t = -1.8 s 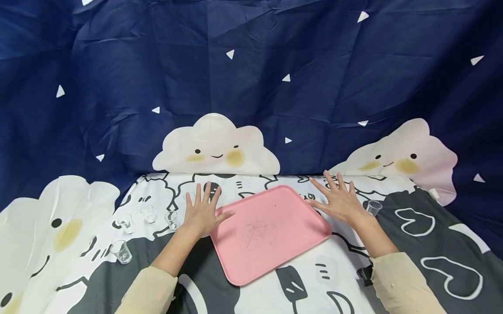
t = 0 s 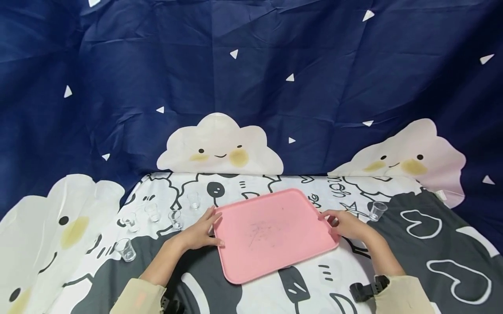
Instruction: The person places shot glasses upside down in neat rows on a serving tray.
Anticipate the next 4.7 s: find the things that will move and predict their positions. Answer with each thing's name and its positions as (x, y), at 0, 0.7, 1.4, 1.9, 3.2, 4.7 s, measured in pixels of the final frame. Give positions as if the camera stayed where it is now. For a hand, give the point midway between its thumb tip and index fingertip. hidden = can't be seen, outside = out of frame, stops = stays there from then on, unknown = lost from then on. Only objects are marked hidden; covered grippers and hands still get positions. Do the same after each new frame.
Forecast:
right hand: (330, 226) (331, 222) (331, 223) (332, 228) (389, 201) (380, 214)

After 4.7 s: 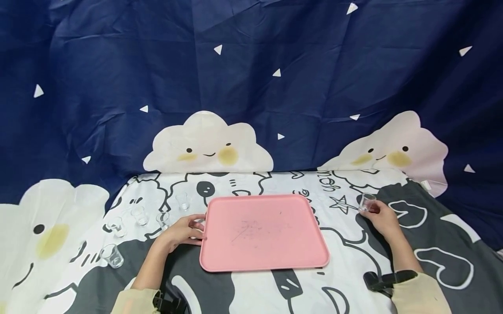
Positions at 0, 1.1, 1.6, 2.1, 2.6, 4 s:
clear shot glass: (365, 204) (326, 188) (318, 189) (311, 196) (307, 204) (307, 216)
right hand: (369, 207) (333, 191) (328, 194) (325, 194) (314, 198) (314, 211)

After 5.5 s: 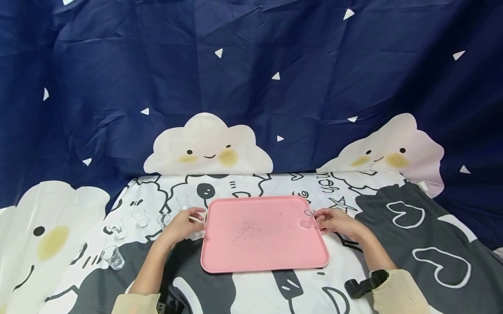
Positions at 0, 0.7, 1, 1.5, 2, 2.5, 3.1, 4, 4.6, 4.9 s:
clear shot glass: (164, 221) (164, 221) (164, 221) (164, 221) (163, 223) (164, 225) (165, 224) (188, 208) (230, 197) (250, 199)
left hand: (210, 218) (176, 208) (172, 209) (172, 211) (173, 220) (171, 230) (175, 231) (196, 214) (236, 203) (255, 204)

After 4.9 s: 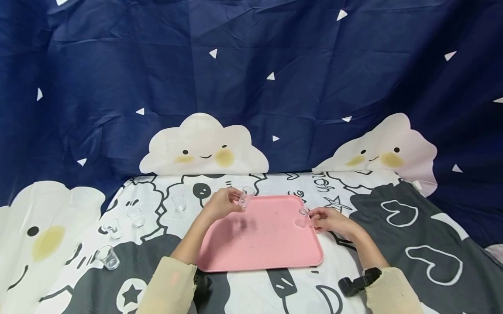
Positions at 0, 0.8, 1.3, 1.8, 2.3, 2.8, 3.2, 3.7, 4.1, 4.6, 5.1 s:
clear shot glass: (245, 198) (267, 203) (270, 207) (282, 213) (287, 215) stops
left hand: (249, 203) (268, 202) (273, 200) (288, 205) (293, 209) (296, 210) (295, 208) (266, 193) (231, 184) (193, 185) (183, 193)

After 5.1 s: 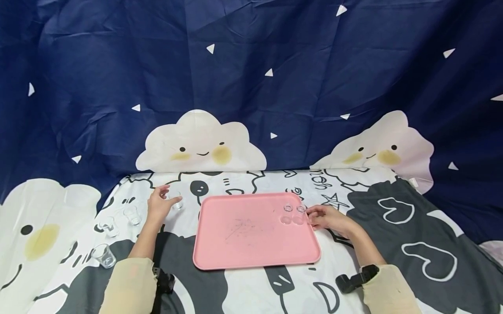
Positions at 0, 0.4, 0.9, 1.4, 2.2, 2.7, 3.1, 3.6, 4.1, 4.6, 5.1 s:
clear shot glass: (176, 201) (176, 201) (176, 201) (176, 200) (190, 191) (210, 185) (226, 187) (242, 191) (253, 196) (261, 200) (267, 206)
left hand: (180, 191) (185, 202) (182, 207) (183, 207) (197, 195) (216, 191) (232, 192) (249, 197) (259, 202) (263, 203) (268, 202)

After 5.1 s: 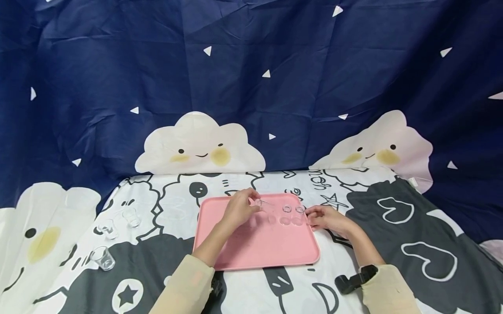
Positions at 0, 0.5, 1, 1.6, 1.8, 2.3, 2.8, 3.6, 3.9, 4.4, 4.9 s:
clear shot glass: (266, 207) (271, 212) (273, 213) stops
left hand: (267, 203) (278, 205) (280, 207) (282, 208) (281, 206) (257, 193) (213, 190) (117, 230) (110, 241) (107, 251) (115, 260)

